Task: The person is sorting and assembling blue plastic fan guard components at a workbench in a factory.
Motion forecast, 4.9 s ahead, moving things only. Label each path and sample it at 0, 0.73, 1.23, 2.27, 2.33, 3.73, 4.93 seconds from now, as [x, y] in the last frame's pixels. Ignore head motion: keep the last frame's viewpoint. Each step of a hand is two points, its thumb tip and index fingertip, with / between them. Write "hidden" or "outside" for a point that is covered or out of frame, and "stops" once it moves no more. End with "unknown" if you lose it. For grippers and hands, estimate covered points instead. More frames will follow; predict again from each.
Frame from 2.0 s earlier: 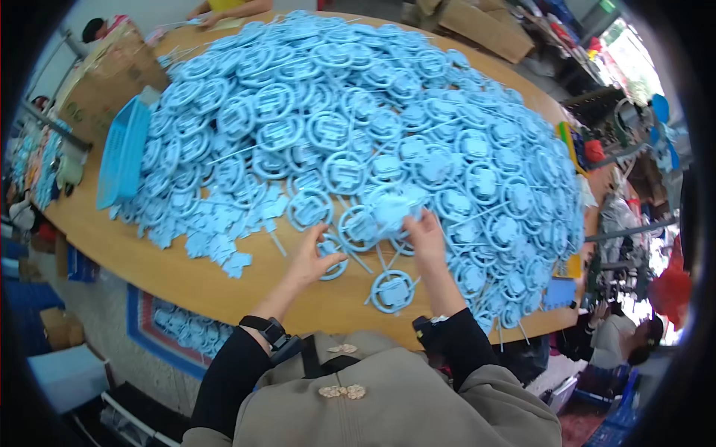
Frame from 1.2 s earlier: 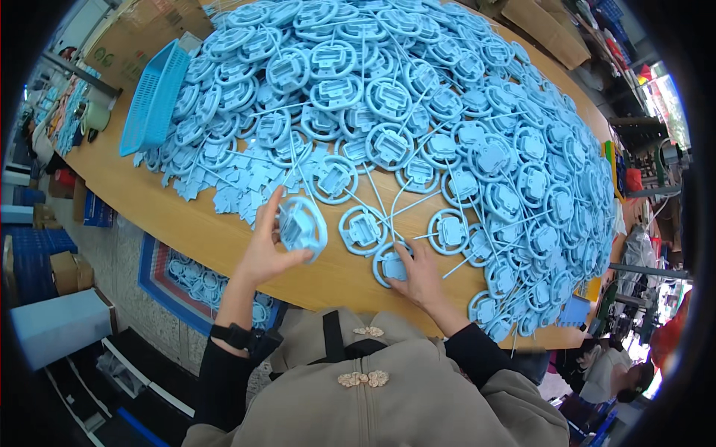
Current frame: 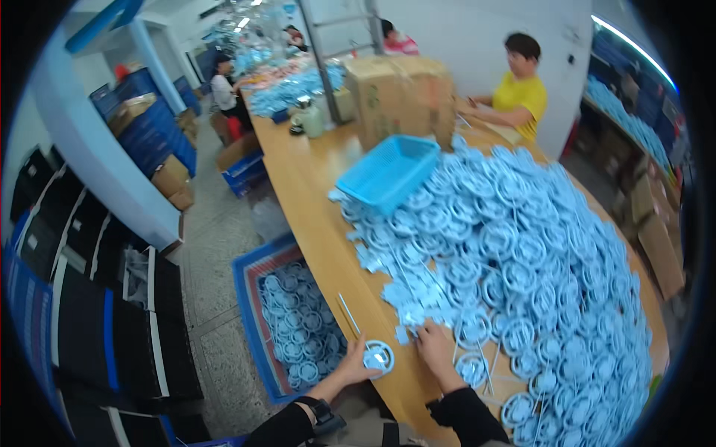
blue plastic basket: [388, 172] [388, 172] [388, 172] [353, 171] [327, 171] [290, 181] [290, 181]
blue plastic ring with stick: [377, 358] [407, 301] [411, 286] hidden hidden hidden hidden
blue plastic ring with stick: hidden hidden hidden hidden hidden [369, 236] [429, 280]
left hand: [378, 371]/[361, 331] [400, 320]/[389, 275] [404, 295]/[402, 252] [345, 222]/[342, 217] [329, 221]/[324, 217] [366, 237]/[354, 230] [422, 281]/[421, 283]
right hand: [416, 338]/[418, 326] [420, 309]/[421, 309] [421, 291]/[427, 288] [579, 365]/[575, 361] [568, 354]/[565, 351] [444, 291]/[436, 265] [435, 326]/[438, 322]

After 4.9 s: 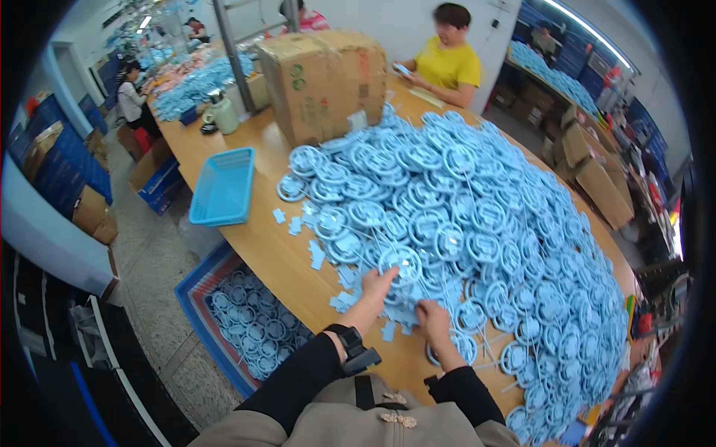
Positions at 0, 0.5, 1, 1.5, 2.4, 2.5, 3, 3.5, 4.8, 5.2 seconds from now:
blue plastic ring with stick: [399, 266] [435, 296] [468, 338] [477, 342] [478, 348] [503, 342] hidden hidden hidden hidden
blue plastic ring with stick: hidden [395, 284] [395, 284] [395, 284] [395, 284] [395, 284] [384, 276] [386, 324] [450, 340] [484, 338]
small flat blue plastic cover: hidden [459, 309] [469, 347] [477, 350] [477, 355] hidden hidden hidden hidden hidden
small flat blue plastic cover: hidden hidden hidden hidden hidden hidden hidden [409, 327] [445, 345] hidden
left hand: [393, 269]/[391, 270] [431, 304]/[421, 289] [464, 344]/[461, 321] [473, 353]/[469, 331] [477, 353]/[471, 338] [472, 350]/[464, 334] [378, 275]/[356, 269] [384, 320]/[375, 314] [442, 339]/[439, 324] [460, 343]/[447, 327]
right hand: [417, 309]/[419, 304] [459, 316]/[456, 318] [476, 354]/[478, 347] [490, 348]/[484, 341] [490, 352]/[484, 347] [514, 352]/[513, 345] [434, 339]/[434, 326] [415, 334]/[416, 329] [454, 341]/[451, 330] [493, 343]/[494, 338]

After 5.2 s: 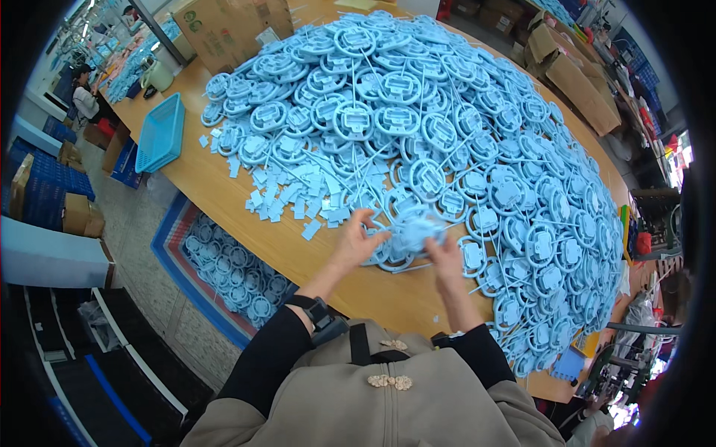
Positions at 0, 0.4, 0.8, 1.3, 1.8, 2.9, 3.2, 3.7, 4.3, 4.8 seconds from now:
blue plastic ring with stick: [375, 245] [372, 243] [305, 270] [337, 221] [353, 218] hidden hidden hidden hidden hidden
blue plastic ring with stick: [395, 254] [395, 254] [395, 254] [395, 254] [395, 254] [395, 254] [395, 250] [340, 257] [298, 215] [281, 230]
left hand: [385, 234]/[371, 218] [372, 245]/[349, 234] [308, 271]/[301, 260] [338, 230]/[326, 209] [356, 235]/[343, 211] [363, 249]/[355, 238] [391, 260]/[368, 248] [334, 261]/[328, 244] [296, 221]/[287, 213] [278, 239]/[276, 224]
right hand: [434, 238]/[437, 232] [413, 230]/[413, 222] [348, 217]/[347, 214] [356, 223]/[357, 221] [368, 227]/[376, 219] [500, 204]/[499, 199] [440, 168]/[452, 154] [388, 182]/[393, 169] [370, 204]/[371, 205] [337, 201]/[337, 197]

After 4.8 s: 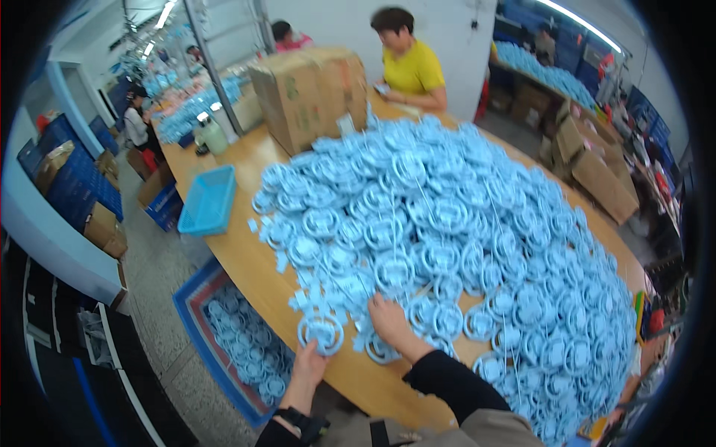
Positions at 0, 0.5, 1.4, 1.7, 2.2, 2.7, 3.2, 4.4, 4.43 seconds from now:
blue plastic ring with stick: [321, 333] [330, 340] [344, 301] [374, 305] [438, 337] [601, 340] hidden hidden hidden
blue plastic ring with stick: [394, 272] [394, 272] [394, 272] [394, 272] [394, 272] [395, 277] [389, 288] [338, 325] [341, 323]
small flat blue plastic cover: hidden hidden [386, 306] [382, 310] [435, 343] hidden hidden hidden hidden
left hand: [316, 340]/[314, 325] [313, 338]/[324, 327] [341, 306]/[335, 293] [370, 313]/[364, 301] [431, 341]/[426, 325] [400, 279]/[377, 261] [398, 284]/[378, 264] [329, 327]/[320, 312] [335, 322]/[324, 308]
right hand: [375, 311]/[375, 308] [383, 308]/[384, 302] [391, 305]/[392, 297] [391, 310]/[393, 308] [444, 338]/[441, 333] [596, 358]/[589, 350] [461, 345]/[467, 335] [371, 316]/[371, 309] [368, 319]/[367, 311]

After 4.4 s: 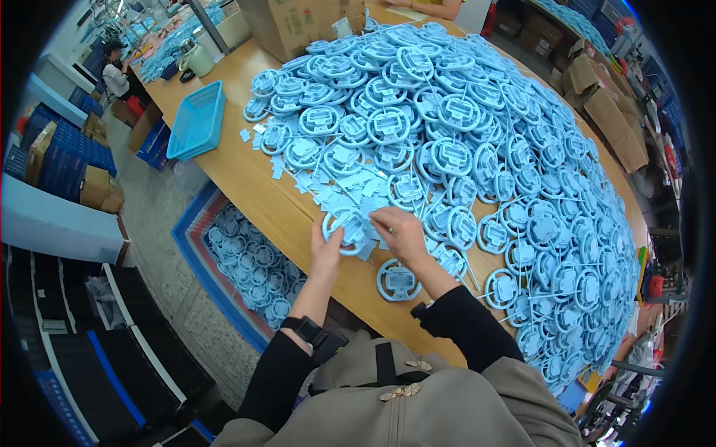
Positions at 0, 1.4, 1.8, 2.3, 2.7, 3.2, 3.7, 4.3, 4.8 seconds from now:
blue plastic ring with stick: [460, 227] [453, 224] [351, 238] [363, 265] [404, 257] [440, 256] [597, 257] hidden hidden
blue plastic ring with stick: [447, 264] [447, 264] [447, 264] [447, 264] [447, 264] [447, 264] [485, 236] [456, 269] [375, 258]
small flat blue plastic cover: hidden hidden hidden [422, 240] [411, 263] [440, 266] hidden hidden hidden
left hand: [340, 230]/[327, 216] [456, 225]/[444, 202] [348, 245]/[341, 228] [358, 267]/[354, 255] [403, 263]/[395, 245] [440, 265]/[431, 242] [483, 236]/[470, 215] [460, 261]/[453, 249] [369, 254]/[368, 241]
right hand: [376, 225]/[375, 215] [484, 271]/[485, 261] [428, 251]/[430, 239] [422, 254]/[424, 244] [422, 257]/[421, 253] [451, 258]/[451, 249] [571, 277]/[571, 271] [529, 203]/[541, 190] [475, 161]/[506, 155]

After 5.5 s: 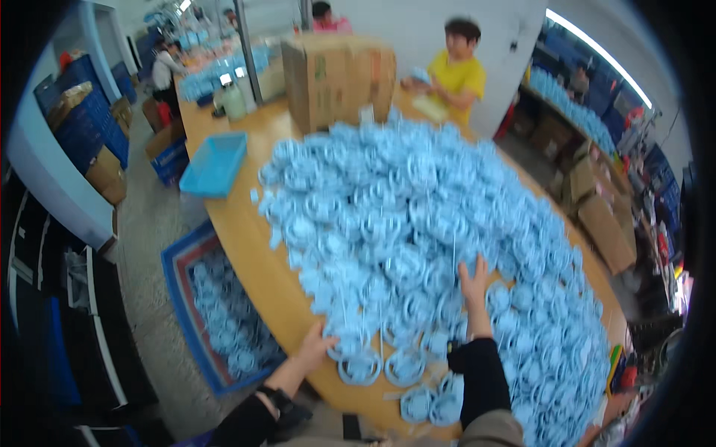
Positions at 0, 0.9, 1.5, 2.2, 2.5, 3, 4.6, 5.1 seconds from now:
blue plastic ring with stick: [345, 339] [293, 312] [352, 272] [412, 319] hidden hidden hidden hidden
blue plastic ring with stick: hidden [302, 228] [302, 228] [302, 228] [302, 224] [304, 255] [377, 275] [437, 345]
left hand: [338, 337]/[336, 323] [287, 312]/[288, 301] [346, 282]/[349, 260] [347, 289]/[346, 268] [305, 233]/[297, 213] [304, 265]/[301, 238] [364, 290]/[373, 265] [403, 369]/[440, 329]
right hand: [461, 266]/[481, 256] [367, 291]/[372, 285] [361, 284]/[373, 277] [427, 331]/[431, 328] [436, 335]/[439, 329] [346, 296]/[357, 287] [551, 361]/[558, 364] [440, 356]/[450, 349]

